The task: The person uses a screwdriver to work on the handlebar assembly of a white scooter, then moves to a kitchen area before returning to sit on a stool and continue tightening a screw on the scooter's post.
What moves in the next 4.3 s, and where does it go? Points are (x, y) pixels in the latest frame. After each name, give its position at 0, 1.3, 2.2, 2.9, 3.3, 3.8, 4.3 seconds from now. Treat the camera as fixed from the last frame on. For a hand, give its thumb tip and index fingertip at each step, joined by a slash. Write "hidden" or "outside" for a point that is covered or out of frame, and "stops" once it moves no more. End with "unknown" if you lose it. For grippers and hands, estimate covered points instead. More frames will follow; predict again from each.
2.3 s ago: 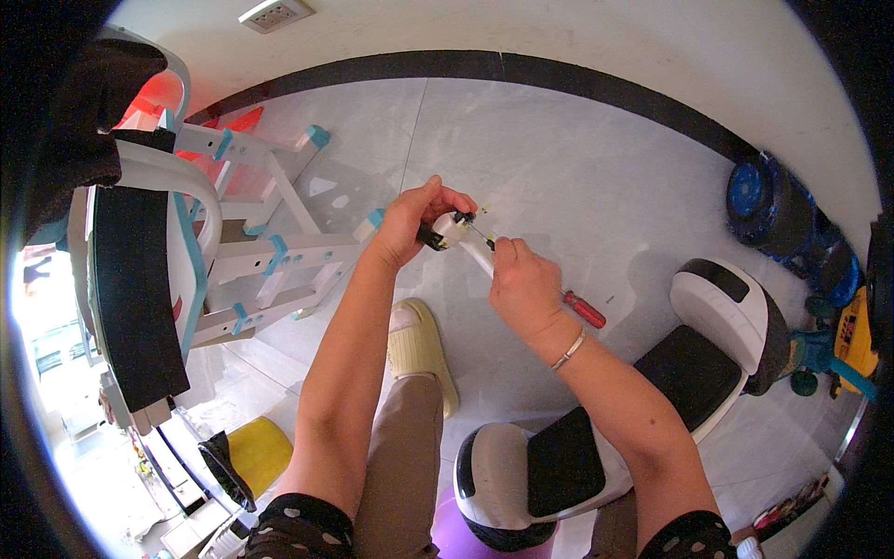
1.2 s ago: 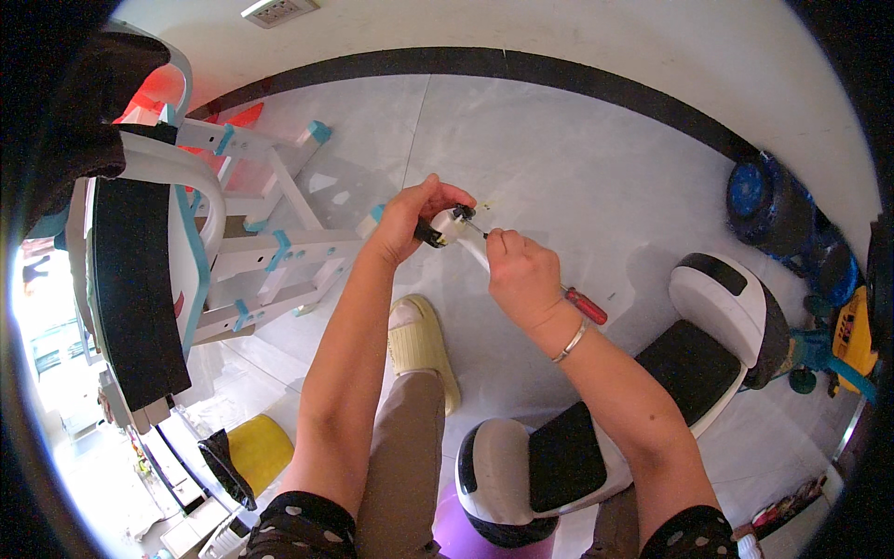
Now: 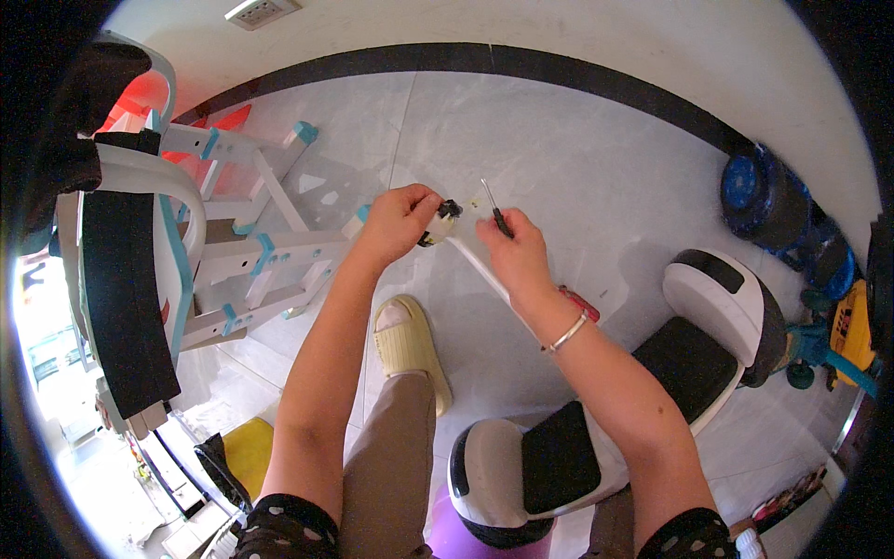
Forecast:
small black screwdriver: (497, 214) (461, 183) (472, 178) (470, 188) (451, 172) (464, 159) (485, 162)
black handlebar clamp knob: (448, 210) (452, 211) (459, 207) (461, 210) (463, 209) (464, 208) (476, 203)
left hand: (438, 203)/(435, 205) (440, 224)/(430, 215) (448, 236)/(426, 221) (460, 228)/(433, 220) (456, 236)/(441, 220) (454, 235)/(432, 223) (461, 235)/(432, 223)
right hand: (484, 219)/(484, 224) (452, 203)/(465, 212) (459, 195)/(473, 214) (461, 199)/(477, 206) (453, 186)/(468, 187) (448, 165)/(457, 178) (462, 166)/(456, 182)

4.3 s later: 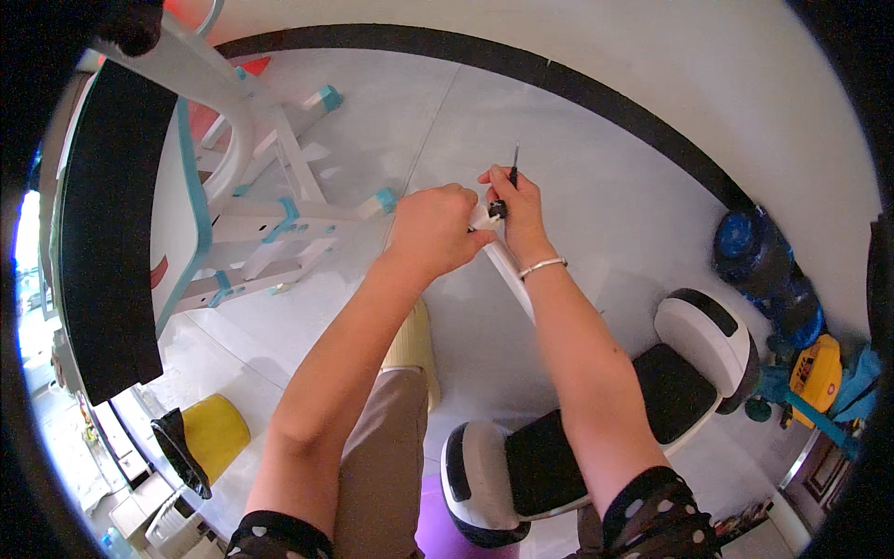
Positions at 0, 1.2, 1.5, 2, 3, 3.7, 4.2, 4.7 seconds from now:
small black screwdriver: (514, 172) (501, 194) (496, 197) (492, 194) (527, 168) (528, 202) (528, 206) (528, 211)
right hand: (491, 171)/(480, 185) (487, 207)/(489, 216) (486, 209)/(495, 210) (483, 206)/(506, 215) (503, 166)/(495, 166) (503, 205)/(489, 207) (503, 207)/(493, 206) (503, 208)/(493, 198)

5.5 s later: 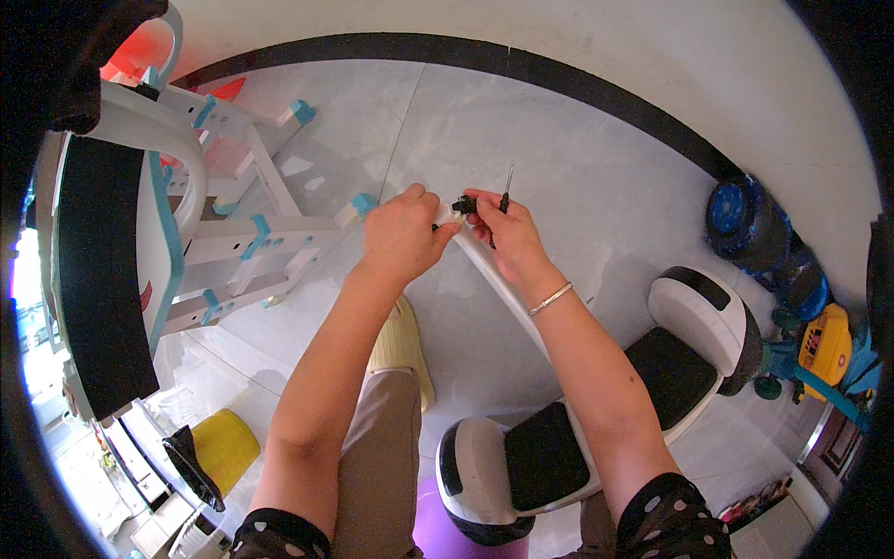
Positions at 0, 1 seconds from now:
small black screwdriver: (506, 197) (490, 252)
left hand: (452, 230)/(429, 221) (494, 203)/(460, 218)
right hand: (479, 200)/(465, 196) (487, 267)/(490, 270)

